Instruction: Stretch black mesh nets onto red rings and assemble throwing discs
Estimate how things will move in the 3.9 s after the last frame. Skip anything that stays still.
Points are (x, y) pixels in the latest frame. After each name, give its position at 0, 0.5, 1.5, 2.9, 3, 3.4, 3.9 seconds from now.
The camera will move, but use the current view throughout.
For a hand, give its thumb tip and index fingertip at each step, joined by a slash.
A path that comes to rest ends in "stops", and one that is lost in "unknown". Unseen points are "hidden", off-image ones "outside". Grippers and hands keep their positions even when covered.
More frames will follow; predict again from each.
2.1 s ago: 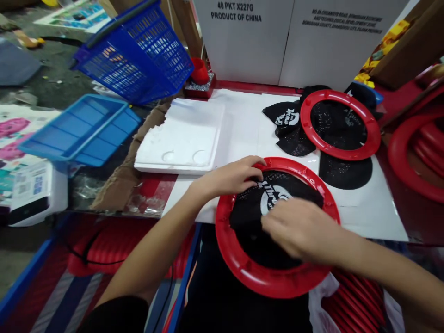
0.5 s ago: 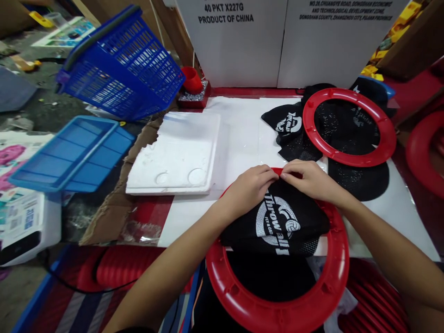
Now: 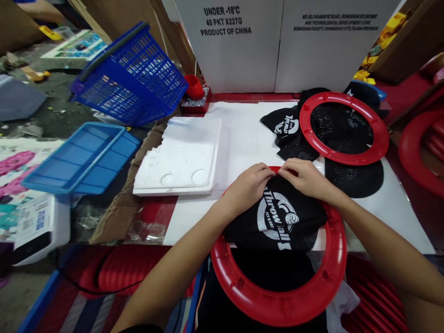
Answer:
red plastic ring: (278, 246) (278, 246) (280, 233) (280, 249) (280, 244) (285, 246) (283, 254)
black mesh net with white logo: (275, 216) (276, 215) (278, 231) (280, 237) (280, 234) (284, 236) (281, 240)
left hand: (270, 177)/(277, 178) (265, 179)/(278, 177) (287, 219)/(287, 222) (280, 177)/(280, 182) (277, 178)/(278, 180) (261, 208)/(261, 195) (249, 195)/(250, 193)
right hand: (279, 170)/(281, 178) (279, 172)/(281, 178) (300, 196)/(299, 197) (285, 173)/(287, 179) (287, 172)/(287, 178) (275, 197)/(272, 189) (283, 182)/(286, 182)

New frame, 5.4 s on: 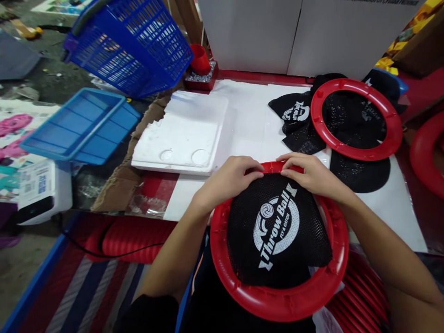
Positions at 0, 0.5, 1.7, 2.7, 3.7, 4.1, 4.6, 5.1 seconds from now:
red plastic ring: (280, 240) (281, 245) (279, 247) (289, 245) (290, 239) (288, 237) (286, 242) (284, 241)
black mesh net with white logo: (278, 229) (278, 232) (277, 235) (285, 238) (284, 228) stops
left hand: (263, 173)/(266, 176) (261, 174)/(264, 177) (265, 174)/(269, 175) (290, 190)/(287, 184) (272, 170)/(277, 166) (269, 170)/(274, 172) (272, 176)/(279, 182) (287, 173)/(290, 176)
right hand: (282, 171)/(283, 176) (280, 171)/(278, 175) (271, 173)/(269, 172) (306, 187)/(298, 185) (308, 173)/(307, 180) (310, 174)/(308, 179) (321, 190)/(322, 199) (319, 182)/(321, 190)

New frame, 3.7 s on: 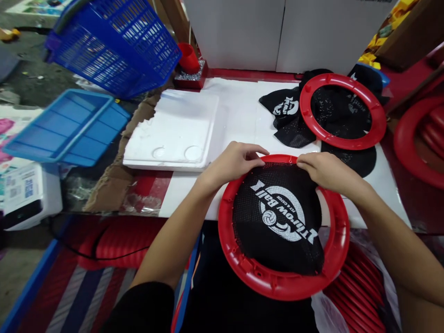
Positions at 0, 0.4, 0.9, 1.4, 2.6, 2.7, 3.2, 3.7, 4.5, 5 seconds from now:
red plastic ring: (284, 228) (282, 226) (281, 230) (279, 229) (284, 225) (284, 225) (281, 225) (284, 207) (283, 216) (281, 218)
black mesh net with white logo: (278, 217) (277, 217) (276, 221) (275, 218) (279, 215) (279, 215) (278, 215) (283, 203) (282, 211) (280, 212)
left hand: (264, 162)/(269, 158) (261, 162)/(266, 164) (264, 168)/(272, 174) (278, 164)/(282, 167) (279, 159)/(282, 160) (279, 159)/(282, 161) (271, 166)/(271, 165) (279, 182)/(275, 170) (265, 176)/(260, 178) (262, 170)/(262, 170)
right hand: (299, 164)/(299, 171) (301, 164)/(299, 170) (312, 179)/(313, 188) (310, 172)/(312, 180) (286, 162)/(289, 165) (287, 160)/(290, 163) (293, 158)/(292, 160) (305, 180)/(301, 169) (309, 166)/(309, 166) (309, 164)/(308, 167)

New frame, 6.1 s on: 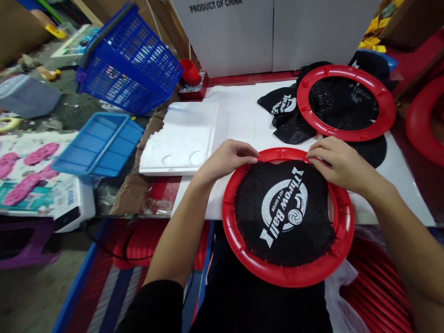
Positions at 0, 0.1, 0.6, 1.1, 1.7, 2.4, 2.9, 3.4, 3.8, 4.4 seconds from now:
red plastic ring: (288, 217) (288, 217) (288, 217) (284, 218) (282, 218) (282, 216) (280, 218) (280, 217) (283, 216) (280, 224)
left hand: (259, 161)/(260, 160) (258, 160)/(260, 157) (258, 160)/(260, 163) (267, 161)/(272, 160) (272, 163)/(270, 164) (269, 155)/(272, 156) (278, 154)/(279, 155) (277, 153)/(279, 155) (278, 159)/(280, 157) (272, 171)/(282, 170)
right hand: (309, 161)/(302, 163) (301, 166)/(294, 165) (298, 169)/(302, 168) (301, 160)/(304, 161) (300, 157)/(300, 162) (286, 153)/(287, 156) (289, 154)/(289, 158) (282, 154)/(284, 159) (284, 149)/(284, 154) (316, 170)/(316, 172)

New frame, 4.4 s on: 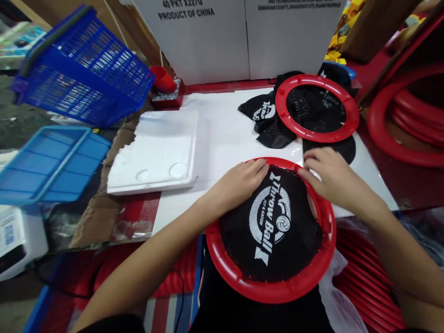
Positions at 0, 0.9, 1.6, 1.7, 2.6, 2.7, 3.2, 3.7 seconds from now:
red plastic ring: (271, 229) (274, 221) (270, 219) (270, 218) (275, 216) stops
black mesh net with white logo: (269, 223) (271, 215) (269, 213) (268, 212) (274, 209) stops
left hand: (258, 177)/(268, 175) (224, 185)/(228, 187) (258, 166)/(263, 164) (260, 168)/(264, 165) (253, 157)/(256, 158) (253, 157)/(255, 157) (251, 158)/(255, 155) (261, 155)/(264, 159)
right hand: (299, 172)/(300, 174) (287, 181)/(285, 178) (286, 164)/(284, 165) (285, 161)/(283, 164) (270, 157)/(272, 160) (268, 158)/(270, 161) (271, 151)/(271, 156) (263, 157)/(265, 160)

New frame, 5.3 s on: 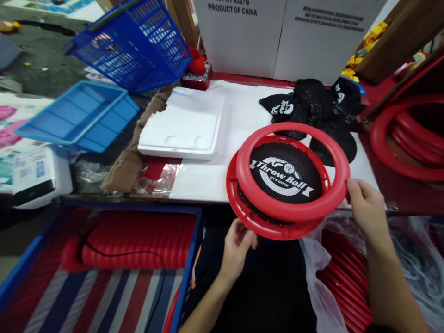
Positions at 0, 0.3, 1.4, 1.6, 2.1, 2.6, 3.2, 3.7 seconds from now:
red plastic ring: (279, 187) (279, 185) (305, 199) (304, 200) (302, 192) (305, 190) (280, 182) (267, 194)
black mesh net with white logo: (281, 178) (284, 174) (303, 183) (302, 185) (304, 177) (308, 177) (284, 175) (269, 192)
red plastic ring: (293, 171) (291, 172) (311, 181) (310, 182) (305, 187) (308, 187) (282, 180) (268, 192)
left hand: (251, 230)/(249, 227) (270, 228)/(263, 209) (305, 230)/(291, 198) (297, 232)/(284, 195) (296, 225)/(285, 188) (298, 213)/(286, 176) (268, 210)/(267, 204) (253, 228)/(245, 218)
right hand: (349, 183)/(342, 188) (305, 216)/(291, 200) (385, 219)/(386, 189) (382, 226)/(373, 199) (369, 237)/(361, 212) (384, 232)/(377, 207) (307, 232)/(297, 224) (311, 228)/(308, 219)

